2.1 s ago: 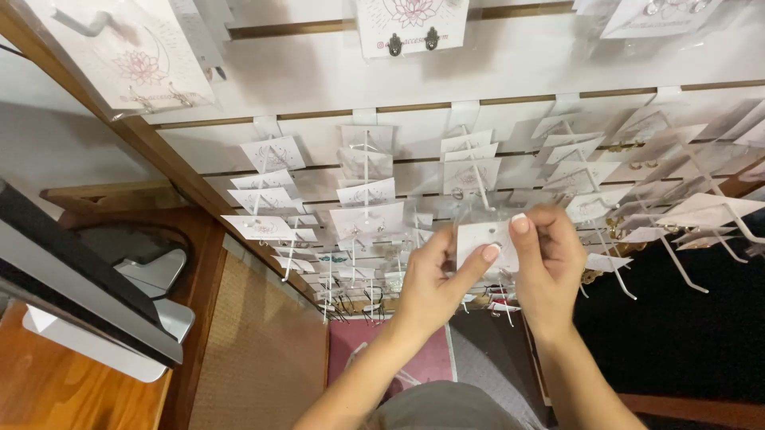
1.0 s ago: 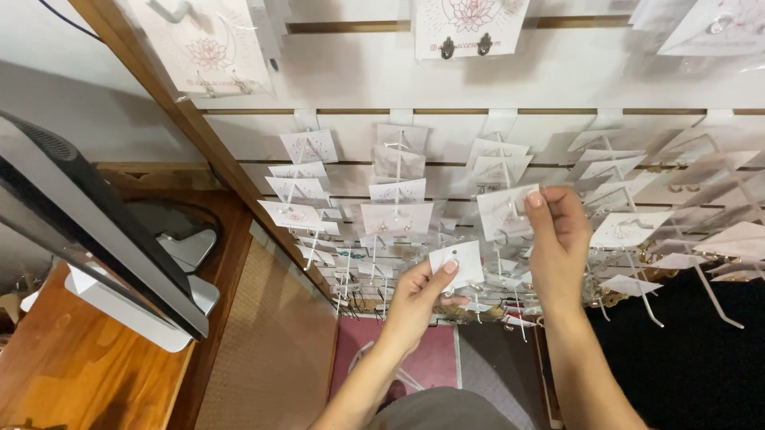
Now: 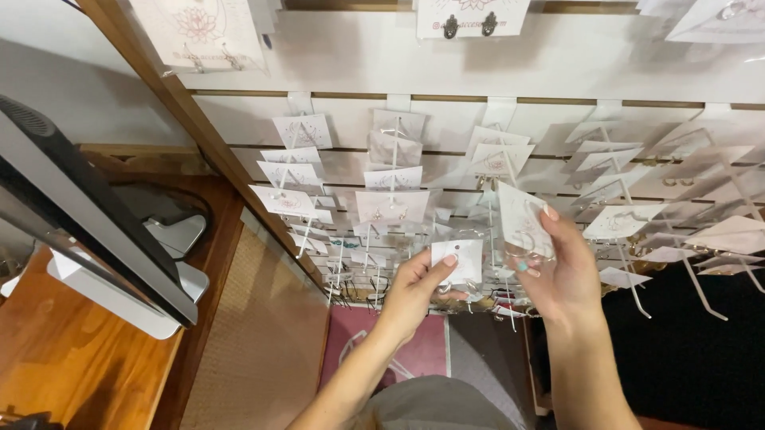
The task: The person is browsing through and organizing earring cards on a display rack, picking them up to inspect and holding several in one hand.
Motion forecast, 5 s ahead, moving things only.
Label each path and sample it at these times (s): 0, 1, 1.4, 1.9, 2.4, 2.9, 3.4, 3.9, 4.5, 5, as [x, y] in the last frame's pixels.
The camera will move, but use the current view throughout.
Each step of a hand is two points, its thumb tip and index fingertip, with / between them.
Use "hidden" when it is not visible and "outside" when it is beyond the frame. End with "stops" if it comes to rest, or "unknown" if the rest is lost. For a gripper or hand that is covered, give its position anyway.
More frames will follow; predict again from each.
small white earring card: [457, 262] [474, 281] [475, 282] [475, 283] [478, 283] [475, 283] [477, 287] [475, 291] [470, 290] [456, 269]
lotus card with silver hoop earrings: [525, 222] [519, 220] [514, 227] [513, 229] [489, 224] [482, 218] [504, 225] [488, 239] [488, 248] [489, 263]
left hand: [453, 258]/[463, 252] [473, 275]/[480, 274] [477, 275]/[483, 274] [470, 277]/[483, 269] [474, 278]/[486, 272] [471, 278]/[483, 272] [476, 279]/[483, 277] [476, 277]/[481, 278] [471, 275]/[476, 275] [461, 273]/[471, 269]
right hand: [541, 216]/[524, 213] [540, 200]/[538, 216] [524, 199]/[533, 225] [533, 210]/[512, 212] [509, 203]/[487, 211] [488, 237]/[504, 254] [532, 211]/[512, 206] [508, 240]/[504, 216] [511, 235]/[502, 218] [513, 249]/[500, 239]

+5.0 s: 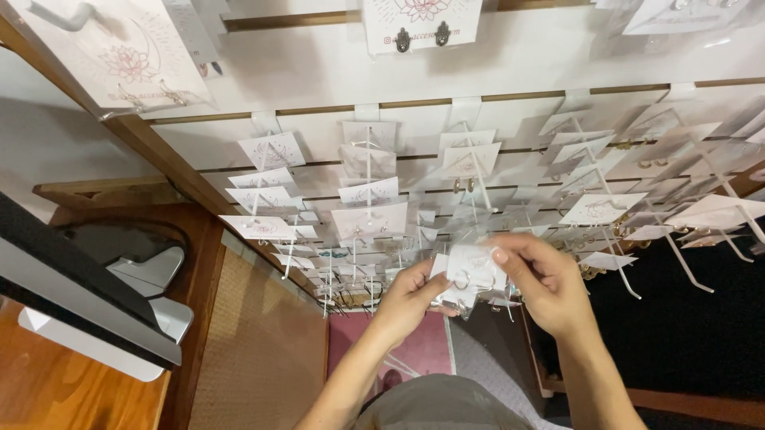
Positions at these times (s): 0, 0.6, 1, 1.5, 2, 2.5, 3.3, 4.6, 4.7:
lotus card with silver hoop earrings: [475, 268] [463, 270] [448, 272] [438, 273] [447, 271] [437, 264] hidden hidden hidden
lotus card with gold earrings: [470, 161] [470, 161] [470, 161] [466, 172] [485, 230] [476, 246] [446, 263] [435, 268] [437, 267]
lotus card with small hoop earrings: [467, 139] [467, 139] [467, 139] [467, 139] [467, 139] [467, 139] [467, 139] [484, 215] [489, 224]
left hand: [450, 276]/[459, 271] [436, 253]/[451, 257] [445, 270]/[448, 271] [433, 271]/[435, 271] [442, 269]/[445, 271] [442, 260]/[450, 257] [440, 259]/[450, 257] [424, 265]/[432, 265] [413, 275]/[419, 275]
right hand: [498, 249]/[484, 239] [481, 265]/[488, 240] [497, 195]/[511, 168] [496, 158]/[490, 162] [515, 211]/[507, 218] [504, 230]/[499, 231] [465, 245]/[474, 241] [506, 193]/[505, 203] [513, 200]/[510, 210]

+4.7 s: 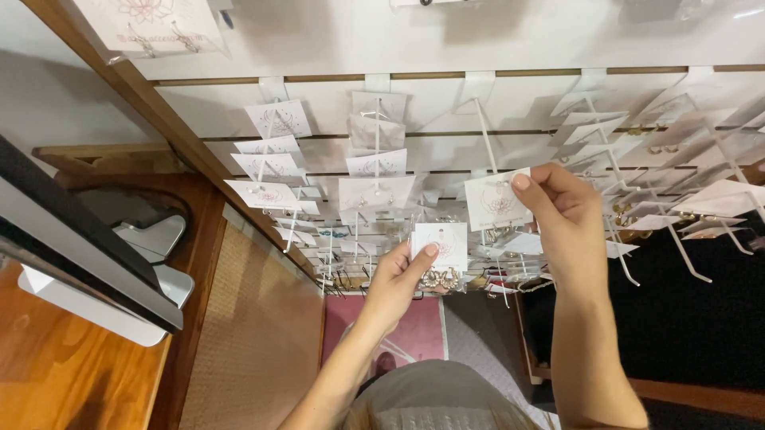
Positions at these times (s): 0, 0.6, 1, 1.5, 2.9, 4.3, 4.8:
lotus card with small hoop earrings: [498, 199] [486, 235] [454, 248] [451, 247] [500, 251] [478, 162] [475, 118]
left hand: [415, 254]/[421, 254] [431, 242]/[439, 241] [426, 246]/[439, 242] [451, 249]/[454, 243] [433, 263]/[437, 268] [431, 258]/[426, 279] [423, 258]/[433, 258]
right hand: [522, 179]/[518, 189] [505, 212]/[503, 216] [474, 233]/[476, 244] [496, 231]/[502, 227] [508, 255]/[510, 254] [492, 163]/[492, 165] [483, 167]/[512, 139]

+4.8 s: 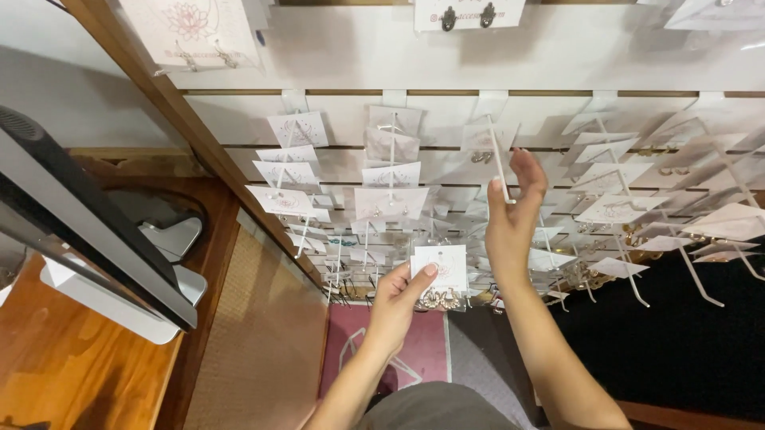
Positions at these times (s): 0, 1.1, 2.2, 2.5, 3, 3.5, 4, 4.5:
small white earring card: hidden [422, 258] [441, 281] [435, 276] [432, 269] [432, 254] [452, 277] [436, 267]
lotus card with silver hoop earrings: hidden hidden [474, 282] [469, 278] [465, 272] [467, 256] [483, 256] [473, 254]
lotus card with gold earrings: [440, 268] [464, 254] [507, 218] [493, 195] [488, 155] [492, 150] stops
left hand: [432, 269]/[442, 270] [430, 254]/[439, 256] [450, 279]/[461, 282] [446, 276]/[457, 275] [441, 269]/[450, 270] [444, 249]/[450, 252] [439, 258]/[454, 250] [460, 255]/[462, 250]
right hand: [495, 182]/[524, 157] [490, 241]/[491, 248] [530, 220]/[533, 202] [514, 205]/[522, 187] [506, 158]/[528, 145] [481, 249]/[486, 236] [509, 235]/[505, 241] [494, 242]/[493, 243]

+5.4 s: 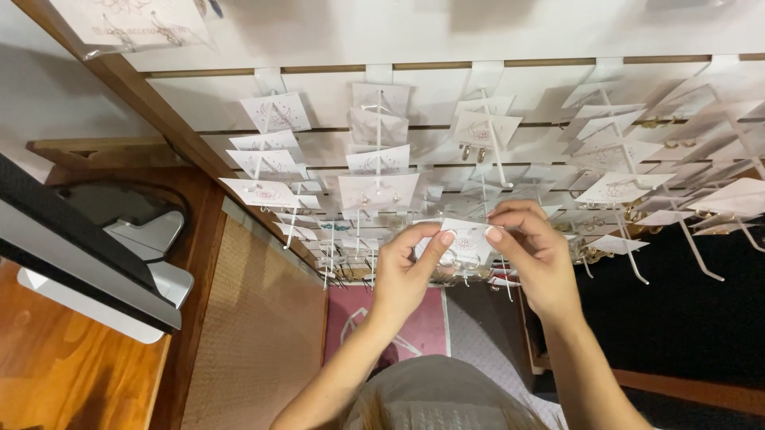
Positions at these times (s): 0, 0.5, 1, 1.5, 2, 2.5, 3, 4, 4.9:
small white earring card: [427, 250] [431, 245] [451, 237] [453, 220] [453, 212] [453, 211] [448, 205] [436, 174] [463, 257]
lotus card with silver hoop earrings: [467, 241] [474, 230] [502, 209] [508, 205] [500, 204] [497, 206] [488, 197] [482, 163] [489, 155]
left hand: [454, 237]/[456, 233] [457, 228]/[457, 231] [483, 221]/[484, 218] [491, 204]/[489, 214] [482, 195]/[477, 216] [482, 197]/[476, 220] [472, 190]/[475, 213] [466, 163]/[467, 162] [463, 250]/[446, 207]
right hand: [490, 228]/[487, 227] [490, 219]/[494, 213] [536, 178]/[530, 182] [538, 171]/[533, 183] [530, 172]/[529, 184] [525, 175]/[523, 188] [520, 171]/[518, 184] [504, 133]/[507, 135] [480, 239]/[480, 231]

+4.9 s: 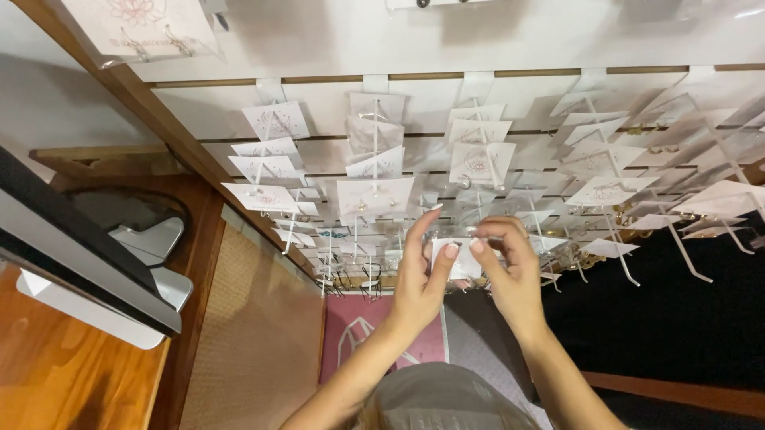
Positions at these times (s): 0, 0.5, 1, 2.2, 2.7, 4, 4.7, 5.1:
small white earring card: [458, 258] [473, 254] [498, 205] [482, 174] stops
wide card with crystal drop earrings: [374, 196] [374, 196] [374, 196] [374, 196] [374, 196] [377, 205] [386, 224] [372, 222]
left hand: [457, 249]/[440, 209] [472, 243]/[467, 238] [492, 182]/[487, 188] [440, 221]/[444, 217] [372, 237]/[363, 224] [349, 207]/[340, 206] [301, 212]/[338, 201] [296, 215]/[343, 205]
right hand: [474, 239]/[473, 232] [497, 234]/[490, 237] [522, 173]/[519, 183] [482, 235]/[506, 216] [466, 243]/[476, 235] [410, 208]/[412, 197] [420, 209]/[416, 224] [407, 205]/[404, 222]

